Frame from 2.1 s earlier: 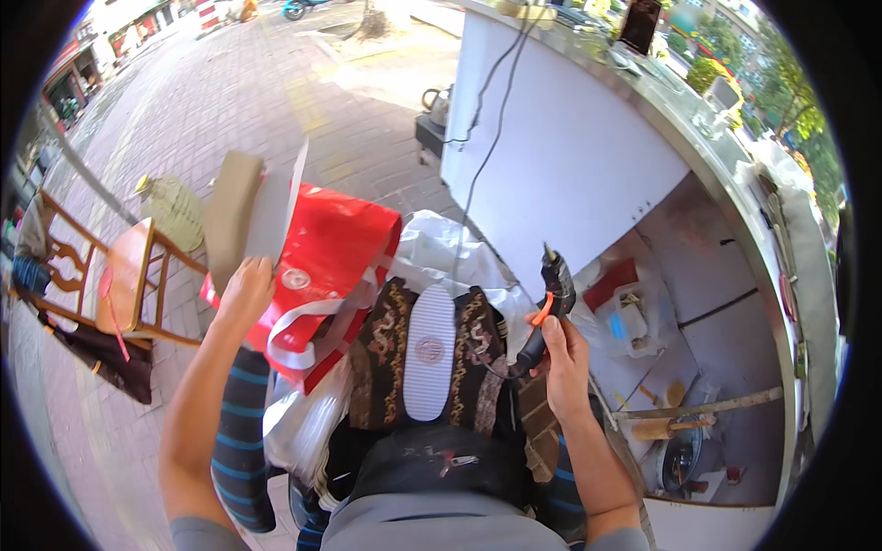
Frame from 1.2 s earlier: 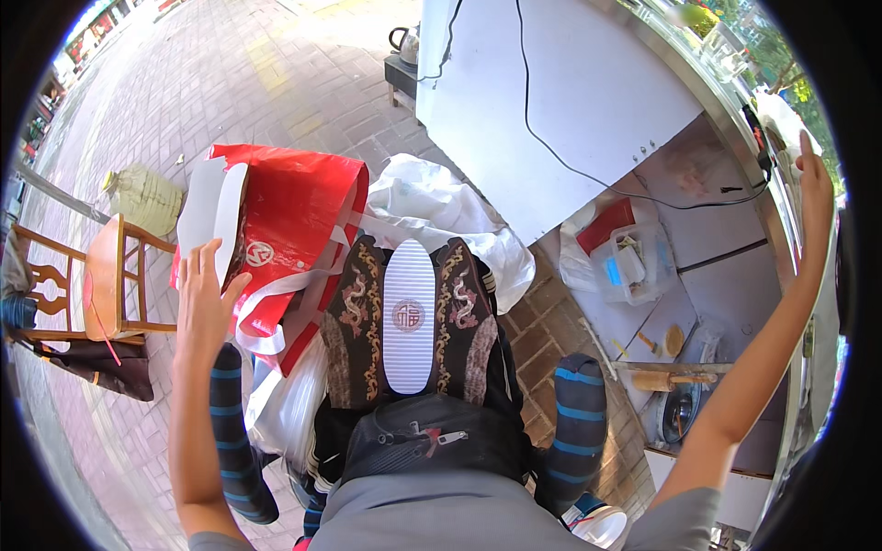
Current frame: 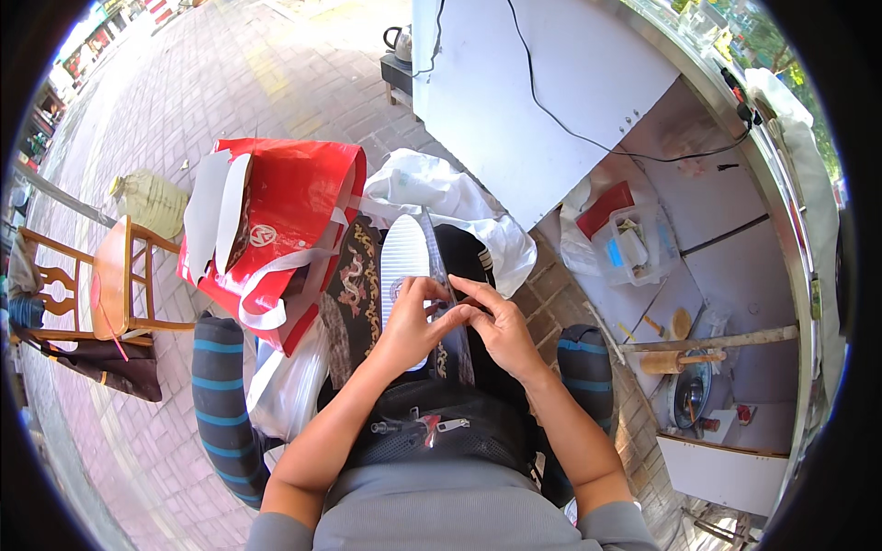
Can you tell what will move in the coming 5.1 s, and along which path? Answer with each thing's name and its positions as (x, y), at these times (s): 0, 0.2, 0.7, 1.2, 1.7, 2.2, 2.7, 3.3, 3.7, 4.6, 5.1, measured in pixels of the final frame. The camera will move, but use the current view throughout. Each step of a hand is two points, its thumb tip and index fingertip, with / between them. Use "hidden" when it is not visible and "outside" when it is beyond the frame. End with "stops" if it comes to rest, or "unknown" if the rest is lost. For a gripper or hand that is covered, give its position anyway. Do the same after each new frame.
dragon-patterned paper shoe cutout: (407, 287) (406, 287) (406, 286) (401, 278) (390, 264) (376, 299) (385, 289) (362, 293) (379, 301) (369, 304) (364, 304)
left hand: (462, 312)/(441, 294) (458, 314)/(441, 298) (458, 314)/(440, 299) (432, 292)/(424, 297) (290, 243)/(293, 215) (235, 262)/(265, 219) (259, 247)/(288, 235) (245, 249)/(244, 239) (305, 232)/(279, 208) (420, 342)/(416, 323) (424, 340)/(412, 320)
right hand: (466, 308)/(453, 280) (466, 309)/(451, 281) (469, 309)/(452, 281) (437, 338)/(451, 285) (490, 283)/(474, 264) (484, 303)/(466, 275) (493, 290)/(478, 262) (470, 314)/(454, 290) (460, 277)/(458, 263) (451, 344)/(443, 309) (437, 345)/(437, 308)

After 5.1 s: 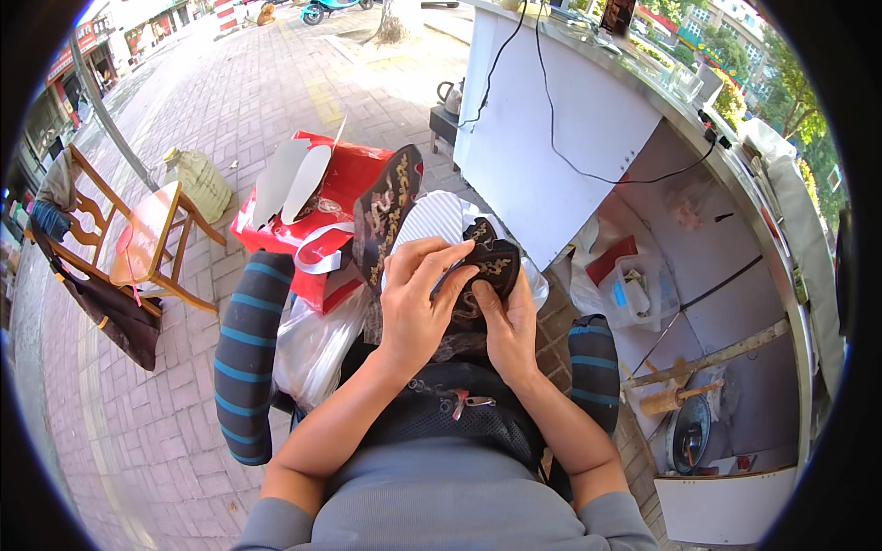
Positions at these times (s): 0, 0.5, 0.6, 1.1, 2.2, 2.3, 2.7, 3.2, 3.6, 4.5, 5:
dragon-patterned paper shoe cutout: (425, 244) (411, 248) (411, 246) (416, 255) (455, 281) (457, 273) (463, 260) (443, 236) (452, 248) (464, 292) (463, 291)
left hand: (470, 273)/(465, 247) (480, 266)/(475, 252) (486, 259)/(480, 240) (478, 280)/(475, 251) (387, 250)/(380, 241) (391, 249)/(388, 242) (406, 259)/(405, 252) (411, 289)/(405, 273) (415, 277)/(403, 267) (424, 285)/(409, 282) (425, 291)/(415, 287)
right hand: (478, 281)/(480, 256) (479, 277)/(481, 261) (480, 273)/(484, 258) (488, 291)/(494, 290) (546, 185)/(538, 186) (545, 190)/(536, 189) (486, 240)/(492, 230) (425, 274)/(434, 256) (436, 287)/(443, 274) (448, 283)/(455, 265) (426, 283)/(431, 267)

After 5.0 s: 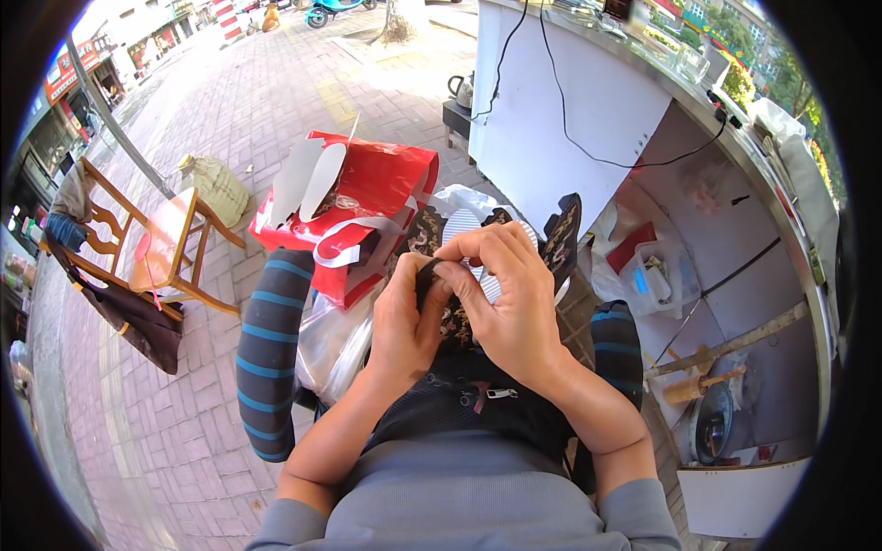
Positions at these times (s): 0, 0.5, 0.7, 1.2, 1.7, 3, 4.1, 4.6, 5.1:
dragon-patterned paper shoe cutout: (482, 278) (482, 283) (478, 273) (478, 243) (492, 203) (482, 163) (457, 257) (490, 266) (447, 291)
left hand: (445, 280)/(435, 276) (449, 217)/(430, 209) (476, 173)/(453, 158) (481, 253)/(458, 183) (477, 209)/(462, 196) (490, 214)/(456, 137) (437, 228)/(378, 187) (519, 264)/(506, 169) (449, 240)/(426, 241)
right hand: (445, 271)/(450, 255) (523, 225)/(527, 167) (531, 225)/(518, 215) (535, 225)/(532, 222) (566, 181)/(580, 168) (532, 214)/(526, 206) (503, 260)/(501, 248) (552, 260)/(534, 233) (515, 258)/(513, 241)

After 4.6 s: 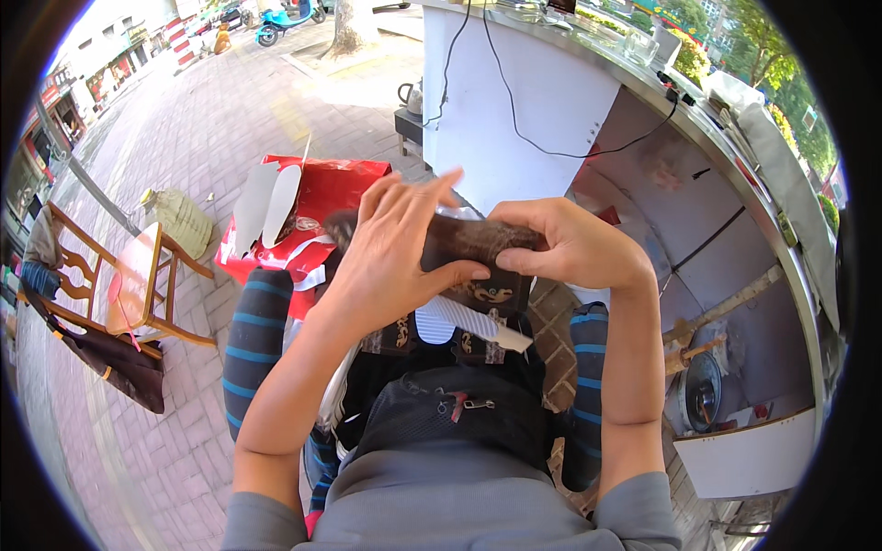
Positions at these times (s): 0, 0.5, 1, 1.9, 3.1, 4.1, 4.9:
dragon-patterned paper shoe cutout: (448, 275) (409, 305) (407, 312) (408, 309) (376, 306) (450, 263) (451, 265)
left hand: (476, 270)/(454, 179) (405, 255)/(384, 258) (417, 261)/(408, 258) (424, 256)/(424, 253) (344, 201)/(355, 203) (433, 261)/(424, 240) (432, 258)/(428, 238)
right hand: (509, 263)/(489, 238) (471, 266)/(468, 248) (480, 290)/(462, 276) (473, 311)/(448, 278) (441, 252)/(431, 238) (461, 274)/(459, 249) (463, 281)/(461, 257)

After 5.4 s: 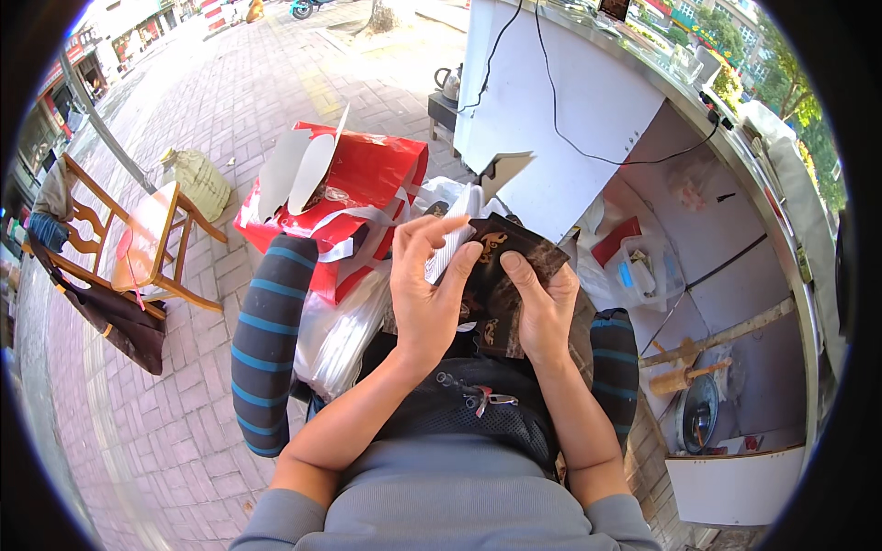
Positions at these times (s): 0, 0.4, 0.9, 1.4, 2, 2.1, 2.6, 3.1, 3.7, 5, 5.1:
dragon-patterned paper shoe cutout: (485, 262) (482, 261) (470, 267) (478, 272) (460, 294) (455, 310) (503, 320) (468, 324) (487, 339) (480, 274) (481, 270)
left hand: (476, 247)/(468, 232) (483, 251)/(483, 238) (477, 253)/(489, 205) (486, 293)/(483, 265) (487, 332)/(489, 297) (478, 308)/(471, 228) (441, 266)/(447, 257) (436, 296)/(428, 286) (452, 323)/(452, 301) (398, 226)/(388, 218) (402, 222)/(391, 214)
right hand: (506, 259)/(503, 251) (497, 259)/(493, 254) (502, 249)/(503, 233) (509, 284)/(514, 272) (519, 311)/(521, 297) (538, 303)/(535, 290) (590, 253)/(583, 247) (461, 320)/(456, 288) (473, 342)/(475, 317) (384, 434)/(384, 428) (377, 434)/(379, 431)

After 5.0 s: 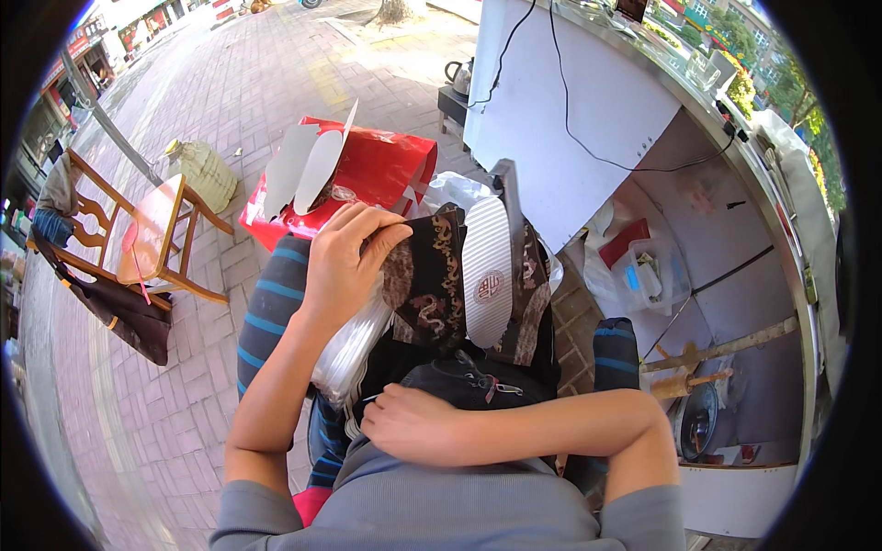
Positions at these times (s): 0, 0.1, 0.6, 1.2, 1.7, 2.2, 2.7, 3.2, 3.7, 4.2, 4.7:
dragon-patterned paper shoe cutout: (487, 282) (485, 270) (476, 220) (481, 218) (469, 281) (473, 306) (284, 158) (300, 163) (318, 193) stops
dragon-patterned paper shoe cutout: (504, 303) (504, 303) (504, 303) (504, 303) (504, 303) (504, 303) (504, 303) (504, 303) (478, 267) (462, 266) (458, 287)
left hand: (404, 234)/(395, 226) (409, 230)/(398, 222) (420, 208)/(411, 198) (409, 198)/(403, 191) (411, 230)/(409, 219) (406, 254)/(413, 236) (213, 129)/(299, 126) (262, 179)/(268, 181) (304, 176)/(270, 145) (415, 204)/(433, 174) (398, 198)/(424, 212)
right hand: (386, 435)/(386, 430) (379, 434)/(381, 430) (462, 412)/(463, 407) (432, 430)/(431, 424) (457, 228)/(457, 209) (492, 264)/(485, 247) (368, 181)/(370, 174) (535, 229)/(544, 219) (535, 258)/(539, 253) (553, 236)/(552, 230) (545, 246)/(540, 232)

